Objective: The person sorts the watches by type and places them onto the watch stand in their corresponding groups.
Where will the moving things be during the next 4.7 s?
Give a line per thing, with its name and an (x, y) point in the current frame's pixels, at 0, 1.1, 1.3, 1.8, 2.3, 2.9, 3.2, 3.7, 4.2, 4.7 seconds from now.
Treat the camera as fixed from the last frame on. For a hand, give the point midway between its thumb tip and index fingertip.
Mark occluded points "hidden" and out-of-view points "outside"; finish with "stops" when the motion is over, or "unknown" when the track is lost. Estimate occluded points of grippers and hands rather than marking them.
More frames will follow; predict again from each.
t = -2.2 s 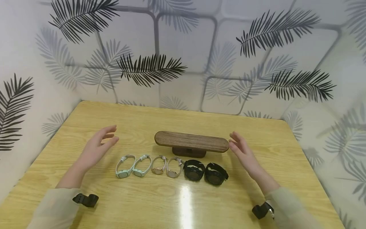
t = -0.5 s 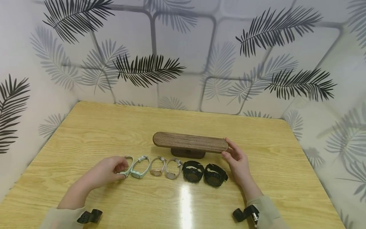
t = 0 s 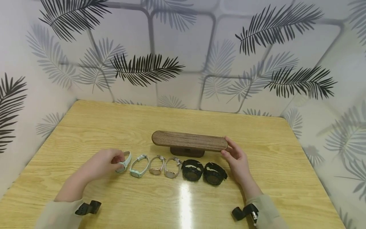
mint green watch: (124, 164) (148, 140) (151, 140) (155, 139) (154, 139) (159, 140) (164, 140) (173, 141) (184, 142) (189, 143)
left hand: (130, 161) (152, 135) (154, 135) (157, 134) (160, 136) (162, 138) (167, 139) (175, 140) (185, 141) (189, 141)

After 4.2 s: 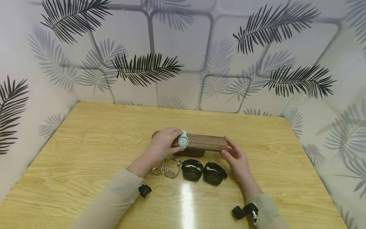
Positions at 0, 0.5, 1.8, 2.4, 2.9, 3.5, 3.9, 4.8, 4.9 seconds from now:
mint green watch: (138, 167) (138, 167) (138, 167) (140, 167) (141, 164) (144, 155) (146, 146) (156, 137) (157, 136)
left hand: (184, 139) (188, 139) (148, 159) (145, 166) (145, 167) (149, 156) (150, 145) (159, 134) (160, 134)

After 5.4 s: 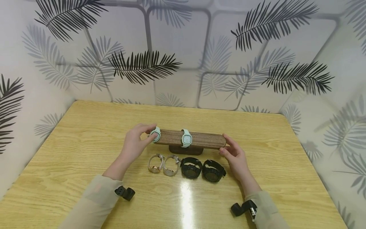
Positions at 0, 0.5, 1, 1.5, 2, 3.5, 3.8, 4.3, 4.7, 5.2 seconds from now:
mint green watch: (156, 135) (155, 135) (155, 136) (156, 136) (155, 136) (175, 138) stops
left hand: (160, 129) (160, 132) (158, 133) (160, 136) (159, 135) (177, 137) (179, 137) (180, 137) (176, 139) (165, 160)

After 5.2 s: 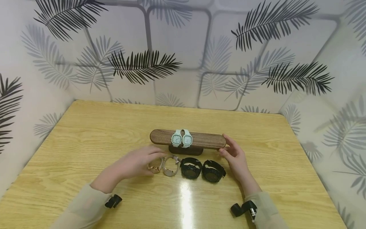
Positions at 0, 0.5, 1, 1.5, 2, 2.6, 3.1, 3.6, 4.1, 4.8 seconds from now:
rose gold watch with pale strap: (155, 167) (155, 167) (153, 170) (156, 170) (157, 167) (155, 161) (150, 148) (147, 137) (153, 135) (153, 136)
left hand: (164, 160) (160, 160) (157, 164) (159, 164) (161, 166) (158, 157) (152, 143) (149, 134) (155, 132) (156, 135)

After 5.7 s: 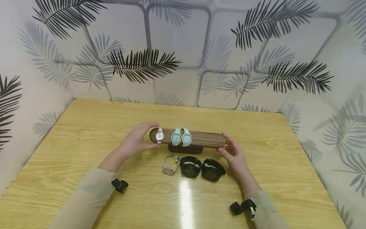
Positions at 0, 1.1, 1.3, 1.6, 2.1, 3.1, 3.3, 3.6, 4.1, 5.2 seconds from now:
round white-faced watch with pale strap: (170, 166) (170, 166) (170, 166) (170, 166) (170, 166) (166, 160) (159, 156) (148, 144) (144, 130) (153, 135)
left hand: (162, 134) (170, 134) (170, 133) (173, 134) (169, 157) (168, 157) (161, 153) (152, 142) (148, 128) (157, 132)

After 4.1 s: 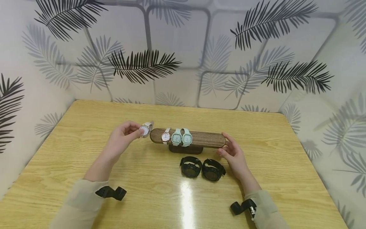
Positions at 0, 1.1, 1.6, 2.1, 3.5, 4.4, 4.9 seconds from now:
round white-faced watch with pale strap: (145, 130) (153, 135) (153, 135) (154, 135) (157, 136) stops
left hand: (148, 129) (157, 132) (157, 134) (159, 134) (164, 134) (163, 134) (158, 134)

